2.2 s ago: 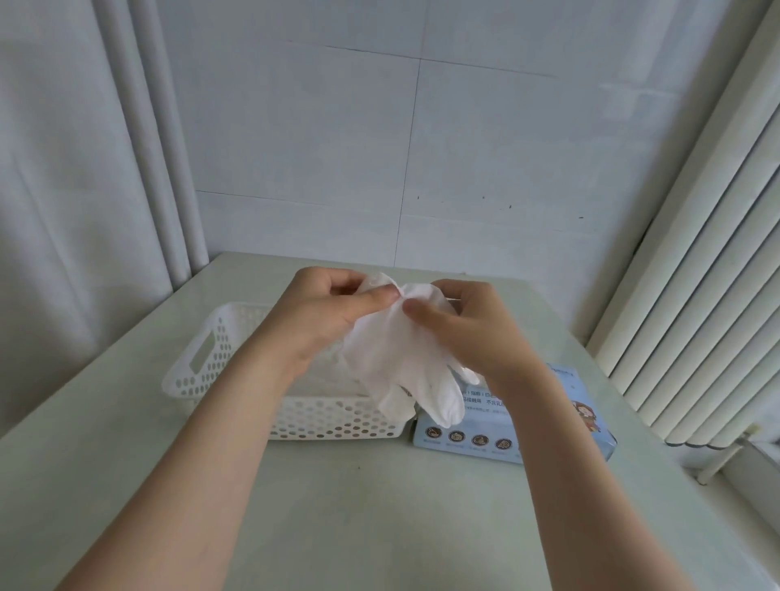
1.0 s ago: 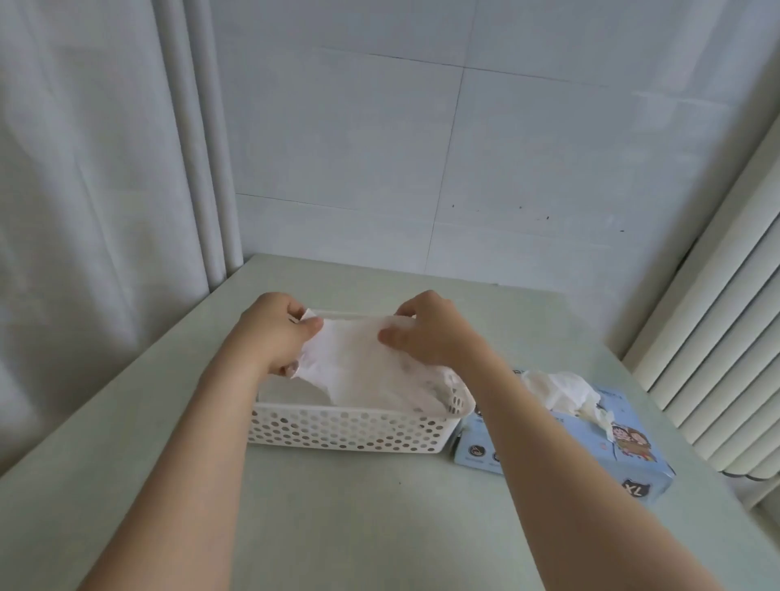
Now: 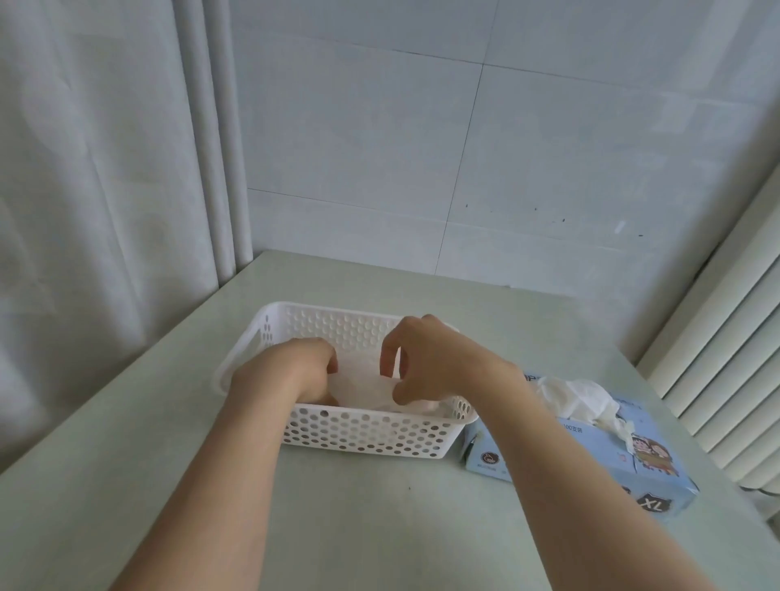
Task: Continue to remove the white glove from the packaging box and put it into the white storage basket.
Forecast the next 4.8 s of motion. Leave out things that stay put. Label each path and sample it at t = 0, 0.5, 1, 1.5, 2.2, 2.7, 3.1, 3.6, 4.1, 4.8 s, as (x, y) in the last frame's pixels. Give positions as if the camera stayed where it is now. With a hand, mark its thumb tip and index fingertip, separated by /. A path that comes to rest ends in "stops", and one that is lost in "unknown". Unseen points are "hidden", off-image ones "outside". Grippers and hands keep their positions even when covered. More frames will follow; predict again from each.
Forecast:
white disposable glove: (363, 384) (408, 413) stops
white disposable glove: (579, 401) (579, 401) (579, 401) (585, 411) (647, 417) (735, 414) (761, 475) (601, 478) (596, 467) (574, 466)
left hand: (337, 404)/(335, 365) (383, 353)/(392, 350) (505, 373)/(475, 375) (541, 406)/(520, 394) (544, 415)/(553, 386) (546, 412)/(548, 389) (541, 394)/(538, 421) (568, 334)/(552, 376) (547, 328)/(518, 335) (499, 301)/(503, 326)
right hand: (402, 392)/(384, 376) (410, 372)/(396, 363) (570, 385)/(566, 371) (573, 381)/(568, 383) (677, 363)/(657, 367) outside (721, 352)/(719, 361) (586, 378)/(558, 359) (554, 383)/(558, 377) (548, 380)/(535, 386)

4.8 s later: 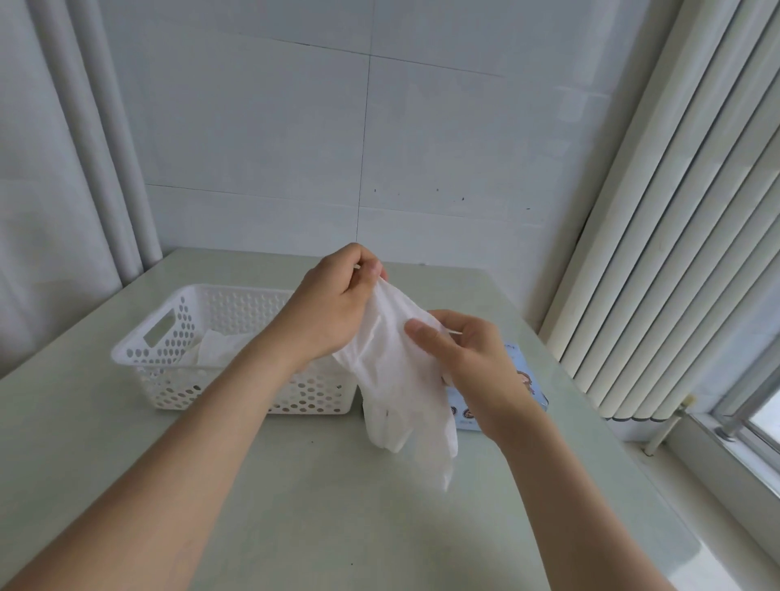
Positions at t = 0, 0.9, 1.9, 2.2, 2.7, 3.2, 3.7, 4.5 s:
white disposable glove: (399, 372) (255, 331) (253, 350) (265, 360) stops
white disposable glove: hidden (440, 342) (440, 342) (440, 342) (440, 342) (440, 350) (474, 341) (478, 325)
left hand: (370, 261)/(378, 283) (222, 297)/(221, 293) (255, 376)/(263, 346) (284, 314)/(299, 316) (397, 346)/(398, 335) (435, 374)/(410, 353) (434, 371)/(429, 335) (429, 362)/(435, 339)
right hand: (413, 323)/(408, 331) (284, 307)/(296, 298) (309, 372)/(286, 338) (333, 300)/(325, 298) (448, 336)/(452, 323) (453, 327)/(452, 327) (528, 309)/(517, 311) (539, 282)/(531, 282)

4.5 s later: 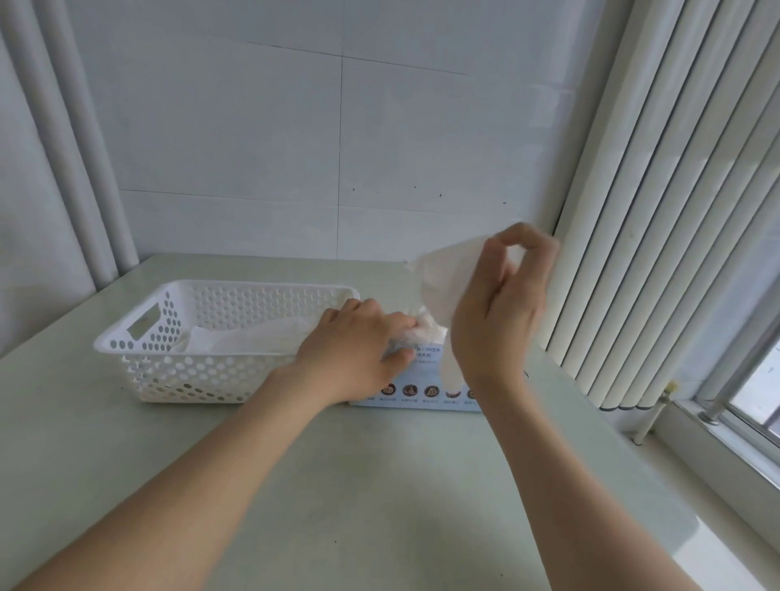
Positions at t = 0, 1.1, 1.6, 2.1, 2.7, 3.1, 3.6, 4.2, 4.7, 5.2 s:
white disposable glove: (448, 286) (400, 352) (390, 344) (347, 316) (270, 325) (274, 339) (268, 334) (256, 339) stops
white disposable glove: hidden hidden hidden hidden (414, 317) (414, 317) (414, 317) (414, 317) (434, 324) (445, 324)
left hand: (409, 342)/(414, 321) (403, 263)/(401, 286) (368, 236)/(369, 252) (300, 224)/(305, 251) (216, 282)/(192, 271) (213, 311)/(229, 307) (261, 318)/(269, 318) (308, 316)/(332, 316) (420, 355)/(409, 323) (424, 358)/(406, 321)
right hand: (507, 247)/(500, 248) (409, 305)/(413, 297) (388, 300)/(409, 329) (385, 290)/(408, 289) (286, 289)/(293, 281) (287, 310)/(293, 291) (303, 331)/(291, 311) (444, 304)/(442, 282) (451, 300)/(445, 298) (487, 292)/(476, 294)

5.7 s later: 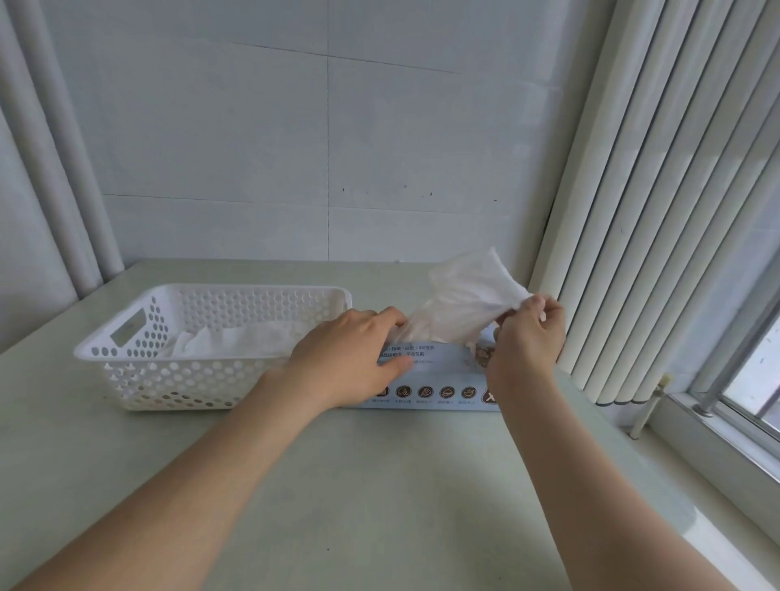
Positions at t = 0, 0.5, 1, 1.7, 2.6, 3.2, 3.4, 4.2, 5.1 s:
white disposable glove: (466, 296) (447, 328) (482, 301) (405, 352) (394, 344) (362, 321) (331, 295) (253, 345) (237, 341)
left hand: (411, 356)/(402, 321) (411, 348)/(428, 300) (417, 364)/(420, 324) (384, 276)/(395, 309) (379, 253)/(364, 287) (329, 234)/(327, 242) (281, 227)/(278, 241) (173, 314)/(172, 308) (232, 374)/(235, 334)
right hand: (536, 300)/(524, 295) (452, 316)/(450, 274) (541, 266)/(529, 261) (426, 280)/(433, 307) (413, 289)/(408, 289) (401, 284)/(397, 287) (366, 259)/(365, 261) (258, 314)/(271, 285) (296, 368)/(270, 336)

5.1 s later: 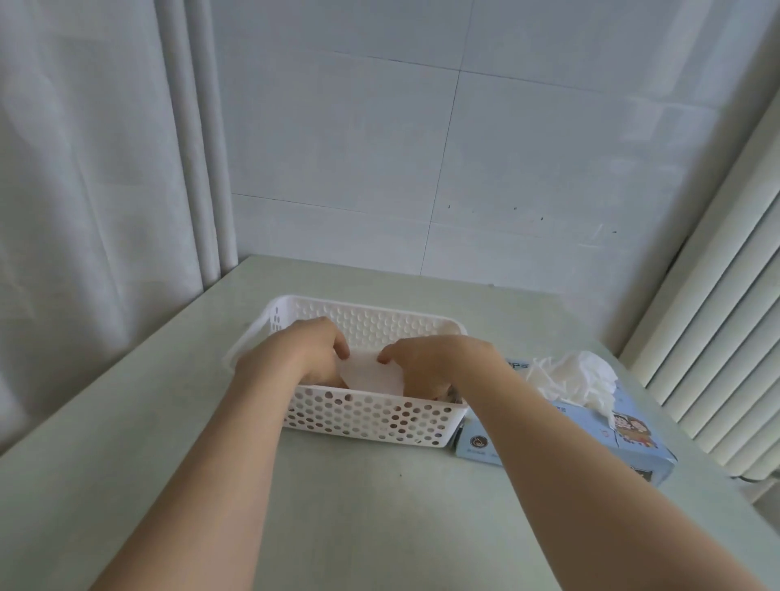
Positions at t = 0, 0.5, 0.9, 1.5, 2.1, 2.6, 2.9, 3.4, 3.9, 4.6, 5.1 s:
white disposable glove: (369, 374) (407, 398) stops
white disposable glove: (575, 380) (575, 380) (538, 373) (546, 372) (608, 359) (533, 382) (523, 373) (549, 396) (538, 405) (526, 402) (504, 395)
left hand: (349, 398)/(349, 354) (441, 322)/(462, 324) (540, 408)/(523, 385) (544, 412)/(535, 365) (544, 416)/(534, 379) (514, 374)/(542, 383) (538, 304)/(530, 359) (610, 415)/(590, 348) (525, 313)/(519, 322) (496, 288)/(463, 321) (492, 300)/(435, 322)
right hand: (407, 400)/(379, 358) (508, 337)/(478, 328) (555, 377)/(559, 363) (602, 348)/(592, 349) (729, 337)/(712, 337) (609, 347)/(596, 333) (571, 368)/(586, 323) (566, 348)/(592, 344) (560, 351)/(542, 352) (546, 364)/(543, 352) (537, 354)/(530, 357)

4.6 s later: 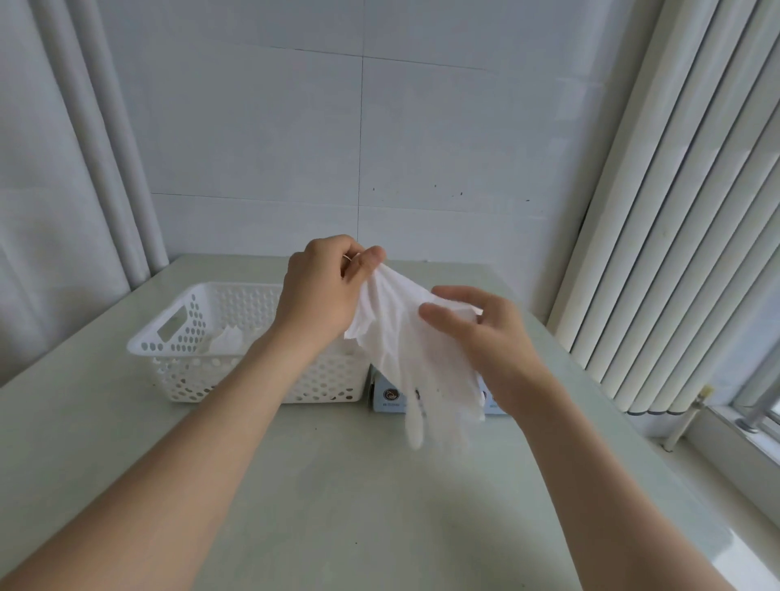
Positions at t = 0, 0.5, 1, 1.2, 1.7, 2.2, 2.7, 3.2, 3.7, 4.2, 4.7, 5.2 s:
white disposable glove: (414, 345) (389, 338) (305, 301) (282, 321) (270, 333) (283, 342) (269, 339) stops
white disposable glove: hidden hidden (482, 329) (482, 329) (482, 329) (482, 329) (482, 329) (456, 330) (455, 340) (467, 328) (481, 307) (509, 296)
light blue glove box: (459, 384) (459, 384) (459, 384) (459, 384) (459, 384) (459, 384) (459, 384) (459, 384) (465, 393) (464, 396) (467, 393) (473, 396)
left hand: (378, 246)/(356, 281) (372, 257)/(330, 284) (250, 268)/(239, 253) (205, 297)/(239, 301) (221, 346)/(230, 321) (267, 334)/(284, 329) (330, 280)/(356, 277) (451, 377)/(409, 359) (445, 418)/(428, 345) (467, 368)/(443, 333) (452, 349)/(440, 337) (459, 358)/(462, 332)
right hand: (426, 308)/(430, 301) (422, 302)/(419, 306) (334, 263)/(340, 269) (301, 288)/(306, 287) (298, 320)/(303, 297) (321, 351)/(311, 341) (399, 293)/(380, 292) (448, 322)/(452, 313) (466, 318)/(465, 329) (505, 287)/(489, 299) (533, 271)/(515, 277) (588, 247)/(567, 254)

